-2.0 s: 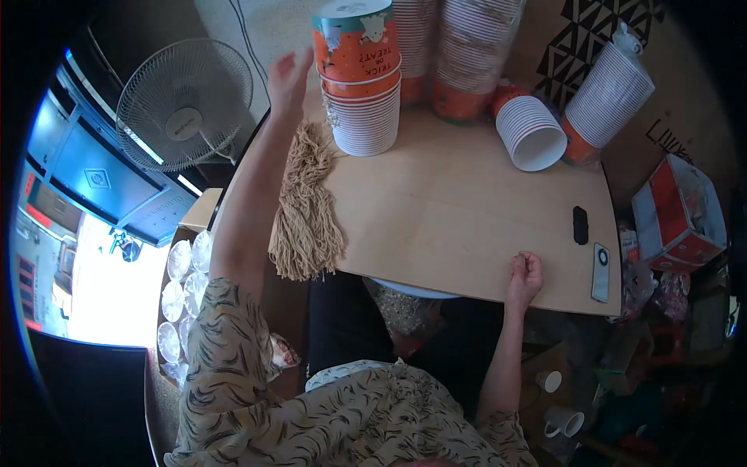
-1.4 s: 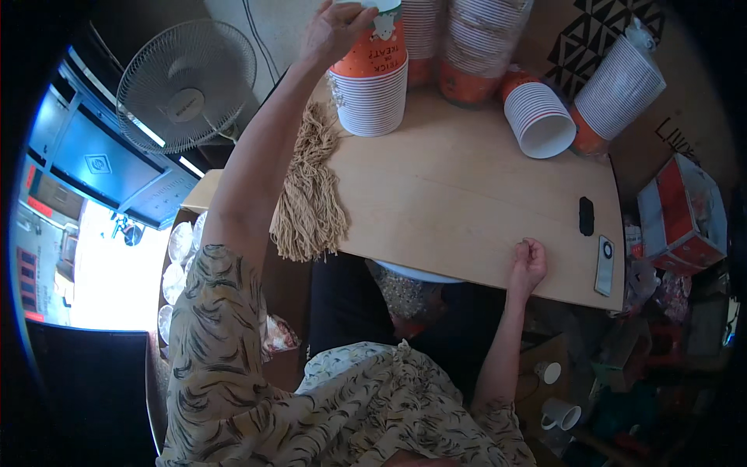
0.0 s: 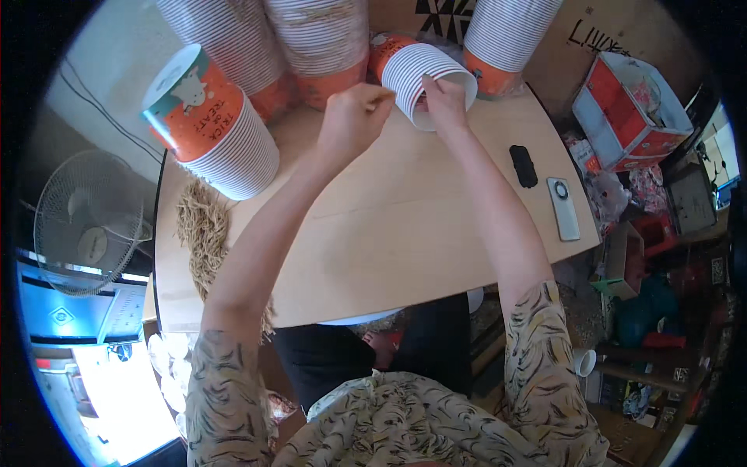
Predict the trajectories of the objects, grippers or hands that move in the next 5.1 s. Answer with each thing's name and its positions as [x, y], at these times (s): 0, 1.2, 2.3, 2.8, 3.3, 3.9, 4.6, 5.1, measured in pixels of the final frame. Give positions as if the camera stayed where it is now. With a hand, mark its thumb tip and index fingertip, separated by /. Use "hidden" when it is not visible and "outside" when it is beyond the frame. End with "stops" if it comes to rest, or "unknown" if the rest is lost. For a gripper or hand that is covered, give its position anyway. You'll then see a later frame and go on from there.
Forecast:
orange Halloween paper bucket: [440, 96] [340, 224] [347, 213] [347, 213] [347, 213] [347, 213] [326, 255] [325, 263]
piece of tan twine: hidden hidden [244, 273] [301, 318] [372, 364] [364, 359] [378, 318] [371, 308]
left hand: [396, 107]/[395, 91] [330, 329]/[328, 321] [282, 286]/[279, 284] [377, 369]/[379, 365] [348, 367]/[350, 367] [348, 362]/[349, 361] [339, 302]/[335, 290] [340, 313]/[337, 301]
right hand: [426, 77]/[423, 90] [348, 262]/[343, 254] [376, 318]/[372, 310] [371, 359]/[366, 353] [390, 360]/[394, 354] [375, 362]/[374, 357] [386, 330]/[387, 324] [381, 315]/[374, 313]

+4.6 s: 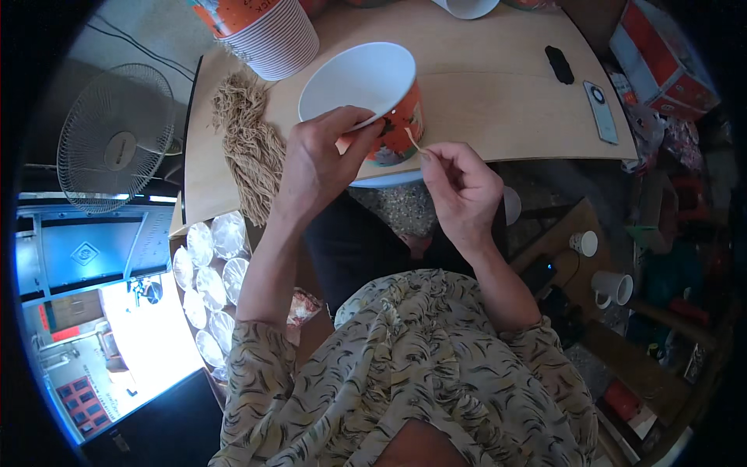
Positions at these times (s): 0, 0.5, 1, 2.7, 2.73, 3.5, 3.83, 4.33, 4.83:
orange Halloween paper bucket: [364, 99] [363, 104] [362, 106] [370, 113] [370, 113] [368, 106] [368, 106] [377, 100] [359, 97]
piece of tan twine: [417, 145] [410, 139] [405, 144] [418, 159] [418, 159] [419, 153] [418, 147] [438, 126] [453, 119]
left hand: [376, 130]/[372, 119] [376, 142]/[374, 130] [379, 145]/[377, 135] [386, 166]/[389, 155] [385, 166]/[389, 154] [404, 142]/[407, 138] [390, 113]/[396, 107] [412, 148]/[403, 131] [387, 137]/[382, 127]
right hand: [425, 158]/[426, 154] [420, 144]/[413, 148] [417, 148]/[411, 151] [416, 156]/[418, 154] [417, 157]/[418, 154] [423, 152]/[427, 149] [442, 142]/[441, 134] [447, 117]/[446, 112] [501, 106]/[488, 103]

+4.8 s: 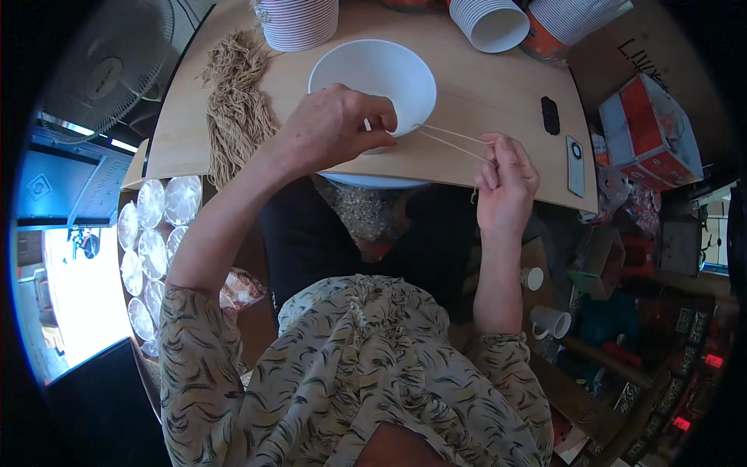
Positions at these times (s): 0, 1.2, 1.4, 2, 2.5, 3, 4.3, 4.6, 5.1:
orange Halloween paper bucket: [372, 93] [358, 88] stops
piece of tan twine: [455, 140] [476, 129] [471, 130] [473, 138] [465, 134] [463, 140] [461, 142] [453, 152] [452, 141]
left hand: [387, 139]/[384, 128] [467, 126]/[459, 137] [464, 132]/[457, 140] [448, 118]/[449, 129] [448, 128]/[443, 139] [452, 121]/[449, 133] [451, 123]/[451, 129] [447, 135]/[443, 140] [446, 135]/[440, 138]
right hand: [503, 141]/[491, 135] [499, 133]/[484, 128] [482, 134]/[476, 129] [494, 148]/[488, 129] [472, 146]/[464, 131] [464, 148]/[463, 140] [482, 144]/[474, 118] [486, 127]/[457, 133] [489, 132]/[482, 126]

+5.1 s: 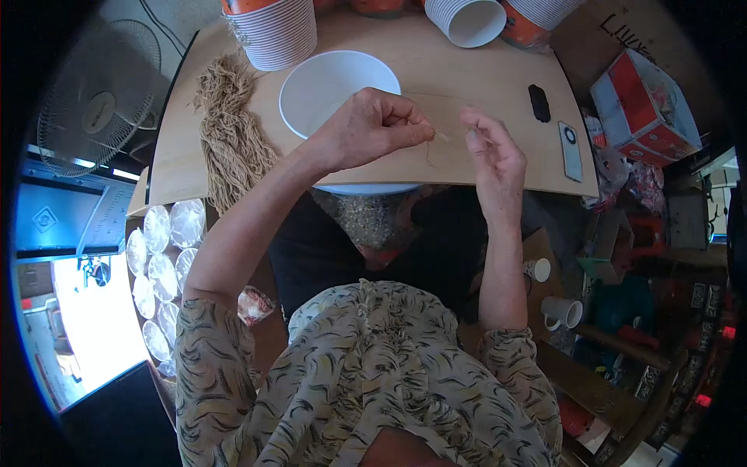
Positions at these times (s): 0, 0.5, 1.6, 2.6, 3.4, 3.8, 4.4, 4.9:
piece of tan twine: [434, 140] [440, 146] [440, 131] [419, 141] [414, 145] [418, 142] [416, 150] [414, 130]
left hand: [427, 136]/[422, 139] [429, 137]/[425, 137] [418, 122]/[413, 143] [400, 143]/[401, 139] [397, 142]/[397, 140] [402, 148]/[402, 140] [402, 147]/[409, 132] [393, 128]/[396, 126]
right hand: [470, 127]/[463, 121] [446, 136]/[438, 144] [463, 132]/[463, 127] [441, 128]/[435, 129] [432, 132]/[424, 131] [433, 131]/[424, 134] [423, 133]/[417, 140] [433, 138]/[431, 129]

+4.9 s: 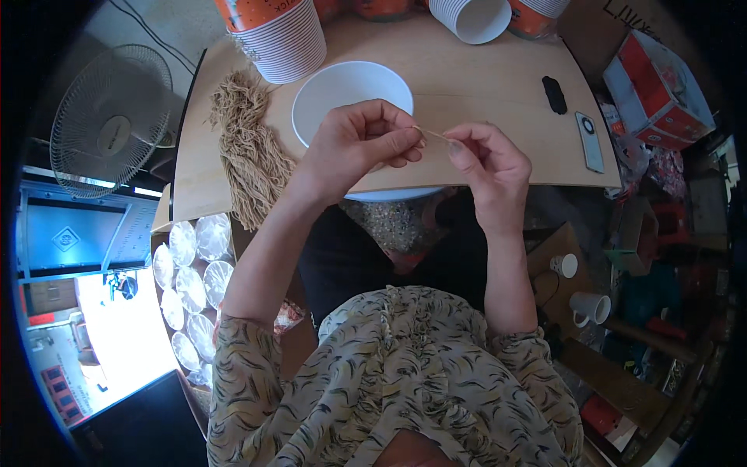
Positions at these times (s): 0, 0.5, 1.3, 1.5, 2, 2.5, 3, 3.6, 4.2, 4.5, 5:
piece of tan twine: [433, 134] [427, 137] [437, 146] [436, 148] [431, 148] [423, 155] [426, 154] [430, 155] [431, 155] [435, 155] [439, 154]
left hand: [413, 134]/[415, 132] [417, 139]/[422, 133] [425, 155]/[429, 144] [425, 152]/[426, 144] [422, 149]/[426, 142] [417, 160]/[417, 150] [416, 162]/[415, 155] [418, 160]/[416, 153] [419, 156]/[429, 134] [422, 157]/[434, 125] [424, 159]/[441, 117]
right hand: [453, 141]/[450, 132] [432, 152]/[437, 142] [446, 147]/[439, 149] [453, 149]/[439, 150] [445, 140]/[433, 135] [433, 155]/[427, 152] [438, 151]/[429, 149] [444, 147]/[435, 146] [443, 150]/[438, 153] [447, 147]/[442, 150] [453, 144]/[446, 147]

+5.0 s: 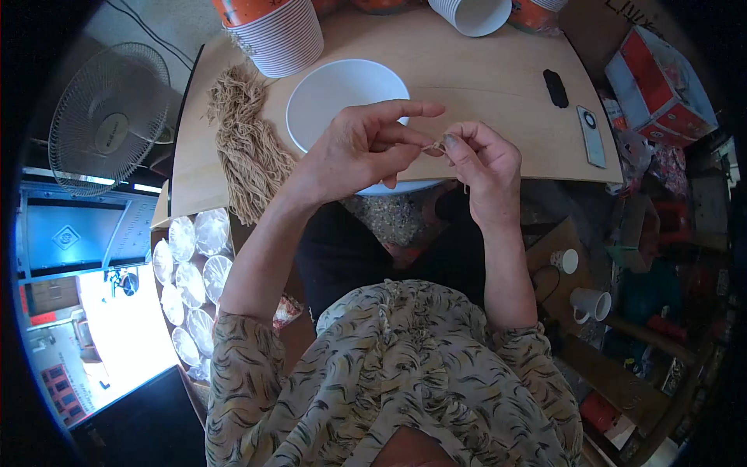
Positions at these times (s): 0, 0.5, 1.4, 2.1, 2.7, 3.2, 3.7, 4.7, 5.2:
orange Halloween paper bucket: [348, 106] [348, 106] [348, 106] [348, 106] [348, 106] [348, 106] [336, 115] [330, 98] [346, 86]
piece of tan twine: [437, 147] [436, 149] [450, 155] [441, 154] [445, 150] [468, 170] [473, 157] [420, 93] [432, 111]
left hand: [421, 152]/[438, 110] [424, 149]/[434, 108] [425, 151]/[437, 113] [423, 152]/[436, 114] [424, 148]/[434, 108] [438, 167]/[443, 160] [392, 148]/[393, 138] [354, 135]/[351, 121] [442, 180]/[444, 158]
right hand: [450, 137]/[444, 140] [448, 140]/[441, 143] [476, 144]/[467, 144] [443, 160]/[453, 154] [458, 164]/[457, 153] [477, 174]/[474, 177] [579, 197]/[566, 190] [518, 190]/[502, 167] [465, 153]/[448, 140]

